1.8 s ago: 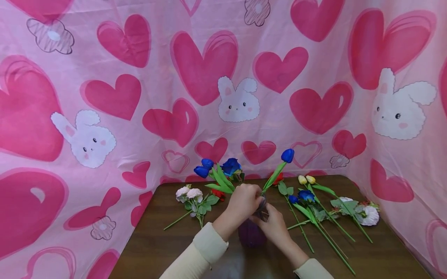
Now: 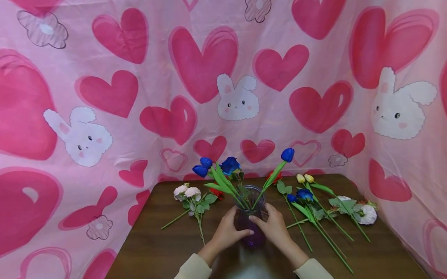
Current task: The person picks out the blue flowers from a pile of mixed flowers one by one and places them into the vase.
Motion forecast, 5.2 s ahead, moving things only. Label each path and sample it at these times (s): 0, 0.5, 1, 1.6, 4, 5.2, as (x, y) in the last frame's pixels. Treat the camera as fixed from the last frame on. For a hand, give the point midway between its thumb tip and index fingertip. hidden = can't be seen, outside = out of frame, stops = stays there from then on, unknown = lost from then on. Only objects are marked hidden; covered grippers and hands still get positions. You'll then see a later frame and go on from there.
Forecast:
blue tulip: (310, 217) (310, 217) (310, 217) (310, 217) (311, 216) (310, 207)
right hand: (253, 211) (253, 211) (261, 208) (308, 212) (345, 247) (335, 238)

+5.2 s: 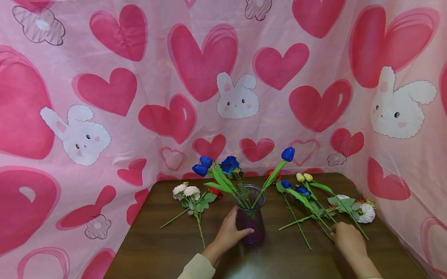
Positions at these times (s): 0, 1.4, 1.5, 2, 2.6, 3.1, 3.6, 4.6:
blue tulip: (309, 206) (316, 169) (316, 167) (314, 158) (299, 153) (286, 153) (271, 157) (252, 167)
left hand: (249, 217) (249, 217) (249, 217) (249, 217) (247, 216) (243, 216) (252, 196) (261, 186)
right hand: (334, 237) (325, 205) (324, 203) (319, 194) (303, 192) (291, 193) (277, 198) (260, 205)

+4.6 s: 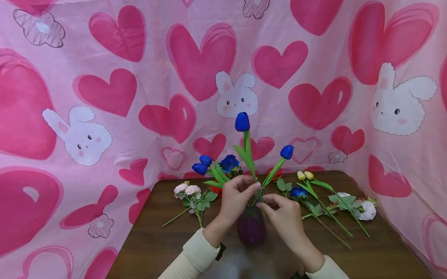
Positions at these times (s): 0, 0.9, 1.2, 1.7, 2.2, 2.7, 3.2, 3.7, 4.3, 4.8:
blue tulip: (251, 165) (244, 153) (242, 150) (251, 158) (258, 166) (258, 169) (259, 173) stops
left hand: (260, 184) (250, 168) (247, 162) (255, 173) (258, 182) (257, 187) (257, 191) (255, 193) (257, 193) (259, 189)
right hand: (259, 204) (265, 205) (265, 205) (260, 209) (257, 211) (253, 213) stops

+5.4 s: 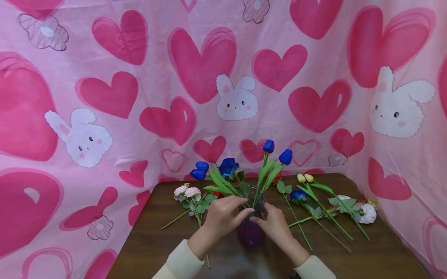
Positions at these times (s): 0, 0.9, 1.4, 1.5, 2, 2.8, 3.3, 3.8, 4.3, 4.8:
left hand: (251, 208) (247, 217) stops
right hand: (253, 213) (254, 214) (254, 213) (254, 213) (263, 212) (321, 218) (328, 234) (334, 241) stops

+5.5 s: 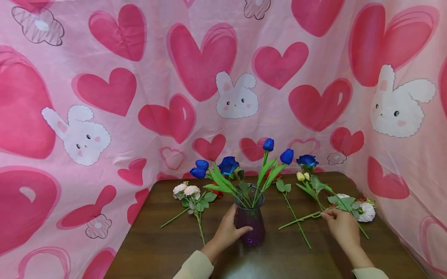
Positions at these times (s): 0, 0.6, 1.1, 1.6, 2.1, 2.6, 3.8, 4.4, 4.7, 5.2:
blue rose: (316, 191) (315, 171) (308, 162) (286, 165) (262, 171) (257, 172) (247, 163) (257, 176) (259, 177) (263, 179)
left hand: (248, 215) (246, 214) (236, 214) (247, 206) (261, 193) (259, 189) (249, 176) (256, 188) (258, 190) (258, 195)
right hand: (326, 216) (320, 194) (313, 189) (291, 193) (268, 199) (262, 202) (263, 209) (257, 212) (254, 212) (252, 213)

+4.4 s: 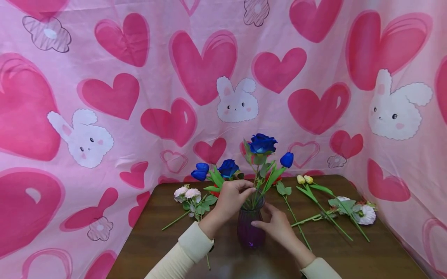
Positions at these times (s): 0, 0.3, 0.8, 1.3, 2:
blue rose: (256, 177) (258, 178) (262, 180) stops
left hand: (256, 190) (258, 192) (258, 196) (259, 200) (260, 202)

